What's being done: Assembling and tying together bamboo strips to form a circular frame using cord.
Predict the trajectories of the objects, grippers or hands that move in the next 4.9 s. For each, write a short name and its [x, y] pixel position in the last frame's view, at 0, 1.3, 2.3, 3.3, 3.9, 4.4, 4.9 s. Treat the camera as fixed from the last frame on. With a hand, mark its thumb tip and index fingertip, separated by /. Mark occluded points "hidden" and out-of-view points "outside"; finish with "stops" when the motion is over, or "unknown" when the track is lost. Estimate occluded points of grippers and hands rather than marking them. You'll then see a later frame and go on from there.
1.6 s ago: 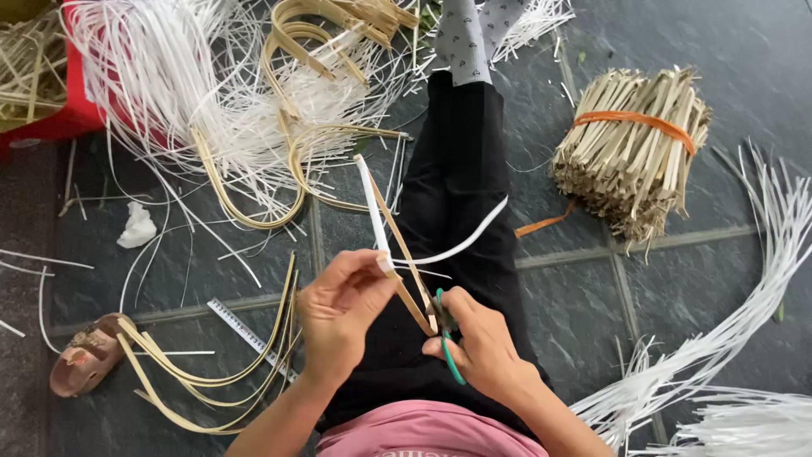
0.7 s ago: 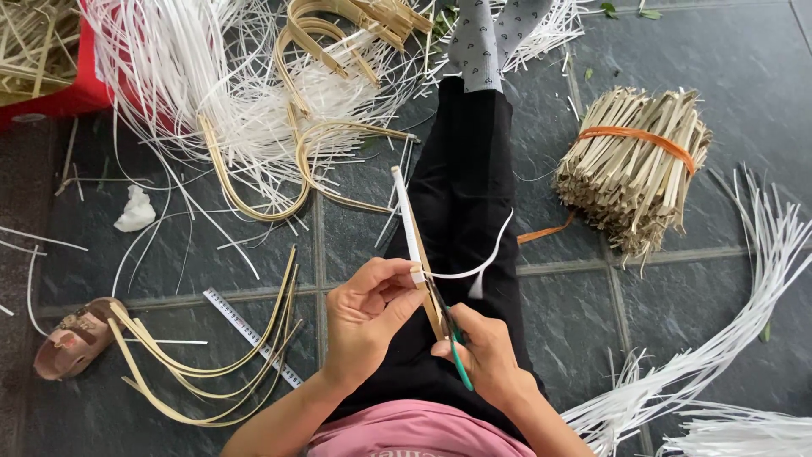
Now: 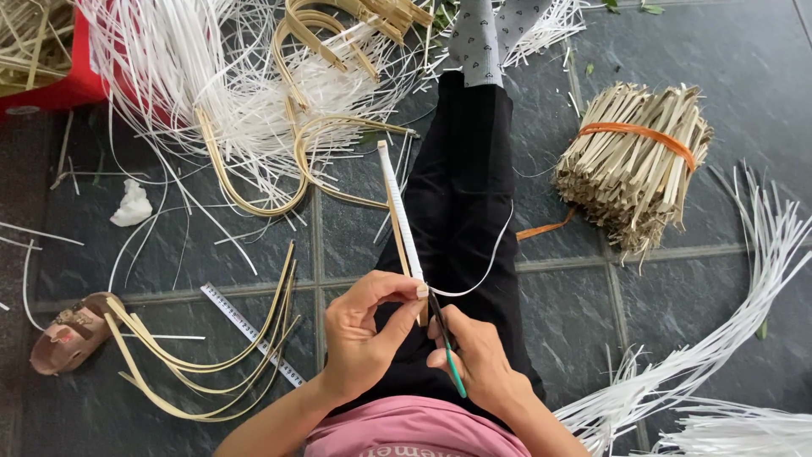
green-handled scissors: [445, 343] [456, 341] [544, 363] [566, 336] stops
bamboo loop frame with white-wrapped crossbar: [403, 235] [389, 229] [362, 159] stops
long curved bamboo strip: hidden hidden [239, 362] [334, 235] [309, 204] [361, 234] [364, 243]
short straight bamboo strip: hidden hidden hidden hidden [709, 180] [706, 193] [450, 251]
short white cord piece: [488, 269] [532, 208] stops
thin pale bamboo sliver: hidden hidden hidden hidden hidden [723, 196] [748, 198]
left hand: [418, 304]/[417, 288] [425, 301]/[425, 286] [305, 269]/[306, 264] [411, 261]/[412, 246] [439, 294]/[446, 278] [450, 292]/[458, 276] [457, 298]/[460, 277]
right hand: [427, 361]/[438, 331] [463, 350]/[457, 330] [545, 331]/[554, 317] [653, 252]/[658, 244] [697, 207]/[704, 211] [697, 225]/[702, 219] [509, 282]/[505, 268]

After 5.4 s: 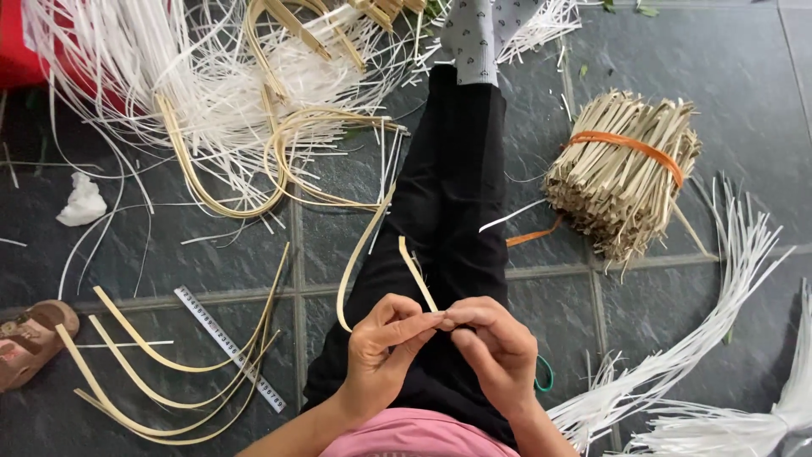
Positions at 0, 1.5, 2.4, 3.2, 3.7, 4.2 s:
long curved bamboo strip: [343, 292] [373, 246] [359, 247] [341, 279] [290, 287] [303, 301]
short straight bamboo strip: [420, 279] [437, 330] [412, 313] [432, 313] [348, 329] [397, 327]
long white cord: hidden hidden hidden [504, 248] [468, 345] [451, 313]
left hand: [433, 334]/[442, 315] [432, 332]/[428, 324] [411, 315]/[409, 307] [428, 323]/[436, 313] [436, 338]/[447, 327] [423, 329]/[429, 316]
right hand: [463, 326]/[451, 315] [495, 345]/[501, 324] [573, 382]/[572, 375] [531, 321]/[523, 317] [449, 355]/[445, 322] [467, 316]/[467, 308]

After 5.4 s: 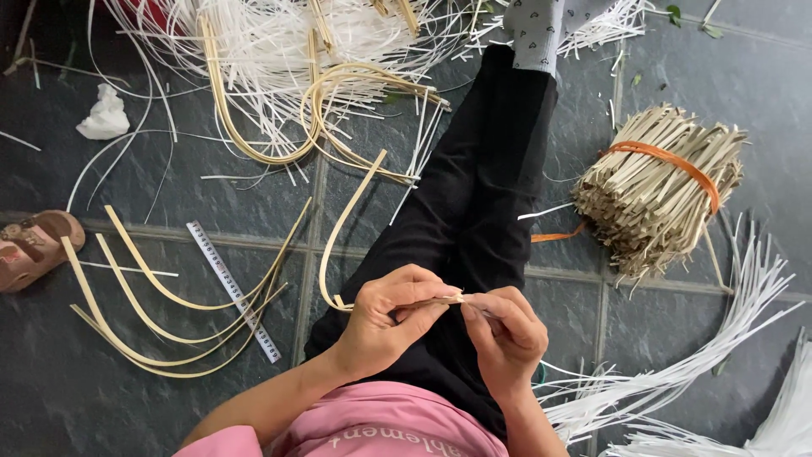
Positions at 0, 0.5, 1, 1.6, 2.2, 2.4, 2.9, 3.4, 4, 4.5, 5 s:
long curved bamboo strip: [324, 264] [279, 238] [310, 248] [304, 246] [312, 233] [281, 216] [300, 201] [286, 208] [312, 266] [272, 261] [253, 259]
short straight bamboo strip: [412, 303] [353, 293] [352, 291] [358, 291] [360, 297] [355, 283] [358, 273] [354, 281] [361, 320] [398, 365] [448, 427]
long white cord: [467, 300] [460, 308] [456, 315] [456, 314] [467, 308] [453, 330] [455, 341] [473, 305] [527, 381] [549, 288] [559, 248]
left hand: [444, 308]/[455, 296] [446, 306]/[457, 297] [445, 318]/[436, 317] [444, 306]/[451, 298] [456, 344]/[465, 339] [455, 316]/[458, 309] [455, 335]/[454, 331] [464, 359]/[456, 338] [494, 393]/[491, 382] [446, 390]/[433, 367] [398, 408]/[394, 396]
right hand: [466, 305]/[468, 298] [465, 316]/[471, 304] [466, 316]/[471, 301] [448, 336]/[454, 348] [486, 286]/[480, 304] [447, 355]/[438, 369] [450, 347]/[452, 355] [498, 288]/[488, 308] [420, 327]/[401, 302] unknown

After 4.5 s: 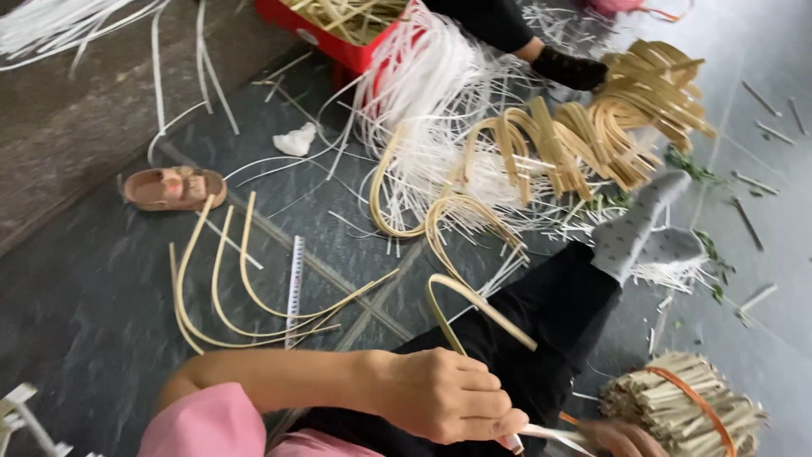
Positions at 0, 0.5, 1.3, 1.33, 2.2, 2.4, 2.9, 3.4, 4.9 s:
long curved bamboo strip: [434, 278] [457, 265] [570, 303] [568, 305] [545, 307] [547, 302] [561, 315] [552, 307] [546, 307]
short straight bamboo strip: [499, 392] [538, 447] [594, 313] [597, 314] [624, 406] [634, 406] [599, 355] [627, 426] [584, 373]
long white cord: [563, 454] [566, 436] [573, 363] [585, 372] [524, 353] [524, 346] [504, 367] [529, 353] [576, 345]
left hand: [513, 442]/[514, 415] [498, 417]/[505, 403] [509, 322]/[514, 313] [511, 327]/[516, 316] [502, 373]/[513, 354] [506, 364]/[518, 350] [510, 353]/[515, 343] [512, 365]/[523, 349] [508, 347]/[510, 338]

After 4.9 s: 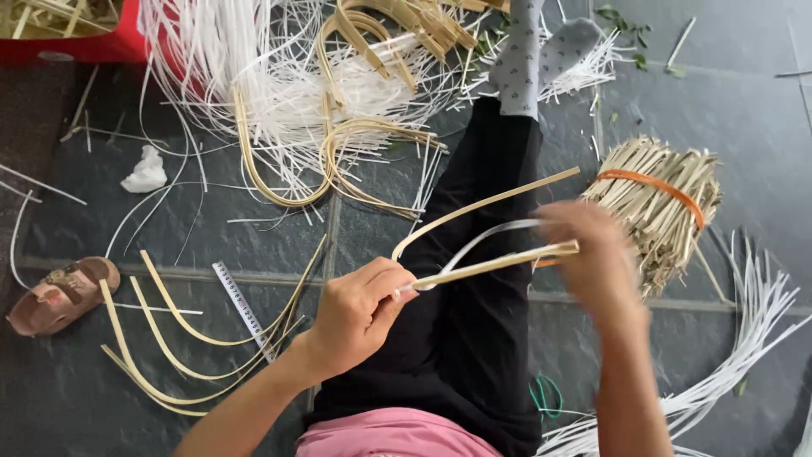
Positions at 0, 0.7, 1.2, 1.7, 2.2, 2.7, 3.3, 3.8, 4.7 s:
long curved bamboo strip: [425, 228] [420, 226] [425, 220] [370, 170] [393, 179] [401, 194] [421, 181] [425, 165] [431, 169]
short straight bamboo strip: [492, 265] [552, 279] [497, 257] [509, 235] [537, 266] [540, 279] [548, 313] [555, 322] [550, 317]
long white cord: [488, 234] [436, 277] [452, 263] [463, 290] [467, 331] [474, 339] [532, 306] [541, 298] [550, 315]
left hand: [412, 290]/[409, 282] [430, 299]/[426, 284] [418, 269]/[415, 265] [436, 259]/[438, 248] [451, 285]/[454, 273] [462, 293]/[463, 279] [468, 311]/[477, 298] [470, 321]/[483, 305] [470, 319]/[485, 301]
right hand: [537, 235]/[530, 214] [440, 268]/[444, 264] [525, 252]/[516, 231] [487, 329]/[484, 315] [487, 384]/[475, 389] [503, 417]/[491, 418] [595, 298]/[585, 309] [560, 284]/[545, 296] [583, 316]/[569, 319]

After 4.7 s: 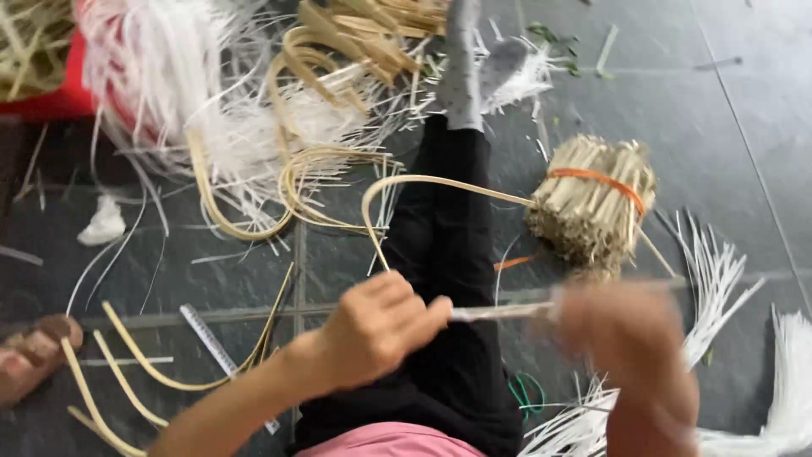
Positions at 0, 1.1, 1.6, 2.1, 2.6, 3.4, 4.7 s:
long curved bamboo strip: [378, 184] [390, 191] [340, 175] [346, 174] [328, 178] [351, 230] [347, 256]
short straight bamboo strip: [505, 311] [472, 319] [456, 210] [486, 259] [483, 267] [489, 292] [468, 299]
long white cord: [507, 310] [491, 279] [462, 290] [440, 302] [444, 326] [435, 315] [443, 253]
left hand: [432, 323]/[443, 304] [413, 308]/[410, 311] [398, 237]/[397, 232] [419, 281]/[421, 270] [415, 291]/[423, 267] [416, 310]/[426, 286] [408, 306]/[401, 297]
right hand: [536, 306]/[525, 311] [547, 268]/[544, 286] [559, 344]/[558, 329] [463, 324]/[451, 313] [478, 352]/[478, 351] [459, 318]/[450, 316] [474, 219]/[465, 229]

